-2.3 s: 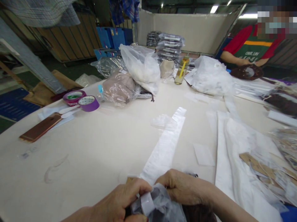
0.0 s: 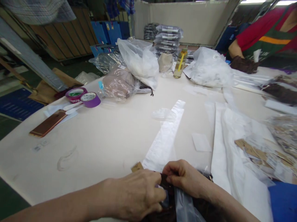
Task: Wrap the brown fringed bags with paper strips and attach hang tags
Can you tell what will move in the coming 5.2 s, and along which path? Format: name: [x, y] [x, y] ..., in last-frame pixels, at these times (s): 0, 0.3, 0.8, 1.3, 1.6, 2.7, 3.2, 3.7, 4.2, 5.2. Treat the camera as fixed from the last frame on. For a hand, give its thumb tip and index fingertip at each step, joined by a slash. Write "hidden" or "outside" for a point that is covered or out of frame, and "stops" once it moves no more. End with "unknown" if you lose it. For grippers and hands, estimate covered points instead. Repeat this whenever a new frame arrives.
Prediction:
brown fringed bag with hang tag: [173, 202] [172, 201] [173, 204] [175, 207] [173, 202] [173, 202] [171, 210] [174, 211] [175, 220] outside
left hand: [156, 211]/[155, 205] [153, 204]/[148, 212] [155, 208]/[156, 220] [160, 217]/[157, 208] [163, 186]/[161, 184] [168, 162]/[169, 162] [169, 162]/[169, 162] outside [170, 218]/[170, 211] outside
right hand: [171, 182]/[164, 182] [172, 182]/[165, 181] [175, 189]/[168, 193] [172, 187]/[164, 190] [172, 180]/[166, 182] [191, 178]/[181, 167] outside/[184, 212] outside/[188, 220] outside/[190, 219] outside/[195, 221]

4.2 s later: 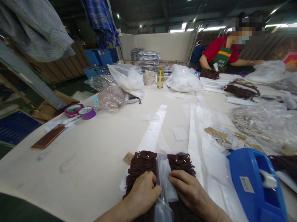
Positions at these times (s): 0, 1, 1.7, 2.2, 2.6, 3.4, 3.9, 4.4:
brown fringed bag with hang tag: [159, 185] [163, 187] [161, 182] [158, 180] [158, 179] [159, 176] [159, 174] [159, 171]
left hand: [156, 187]/[156, 183] [165, 214]/[163, 198] [166, 215]/[162, 211] [157, 193]/[156, 199] [169, 192]/[171, 183] [166, 188]/[170, 182] unknown
right hand: [177, 184]/[167, 180] [179, 184]/[170, 180] [171, 182]/[170, 193] [174, 179]/[169, 173] [173, 158]/[165, 154] [166, 151]/[167, 146] [169, 141]/[167, 143] [168, 136]/[167, 135]

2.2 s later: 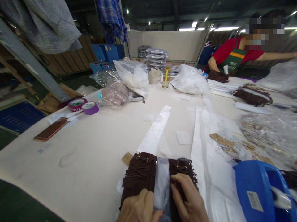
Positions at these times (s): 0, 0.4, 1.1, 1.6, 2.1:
brown fringed bag with hang tag: [158, 186] [158, 185] [158, 181] [159, 179] [159, 176]
left hand: [156, 200]/[155, 207] [169, 200]/[171, 190] [165, 195]/[170, 189] unknown
right hand: [175, 187]/[170, 180] [175, 163]/[167, 158] [167, 155]/[169, 149] [171, 145]/[169, 146] [171, 139]/[170, 138]

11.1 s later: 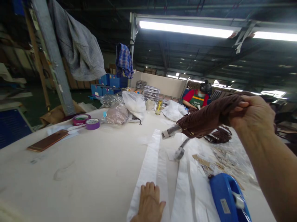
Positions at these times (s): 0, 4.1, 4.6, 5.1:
brown fringed bag: [209, 117] [172, 168] [172, 154] [146, 167]
long white paper strip: [151, 170] [140, 194] stops
left hand: [161, 201]/[158, 190] [157, 163]/[160, 161] [157, 145]/[159, 143] [134, 146]/[136, 152]

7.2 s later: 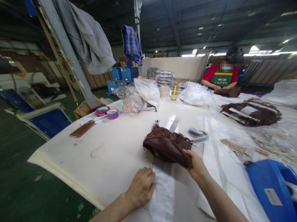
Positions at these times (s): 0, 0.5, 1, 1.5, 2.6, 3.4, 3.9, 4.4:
brown fringed bag: [168, 146] [171, 142] [170, 152] [169, 150] [171, 152] [170, 153] stops
long white paper strip: [163, 180] [166, 165] [164, 182] stops
left hand: [154, 185]/[155, 184] [169, 180]/[169, 184] [148, 154]/[147, 147] [155, 140]/[153, 138] [152, 150]/[153, 146] [150, 154]/[149, 152] [151, 150]/[147, 148] [147, 153]/[143, 153]
right hand: [183, 150]/[184, 148] [187, 145]/[190, 144] [196, 161]/[194, 150] [188, 150]/[188, 153] [189, 162]/[191, 160] [191, 167]/[194, 169] [188, 166]/[193, 168] [191, 170]/[188, 167]

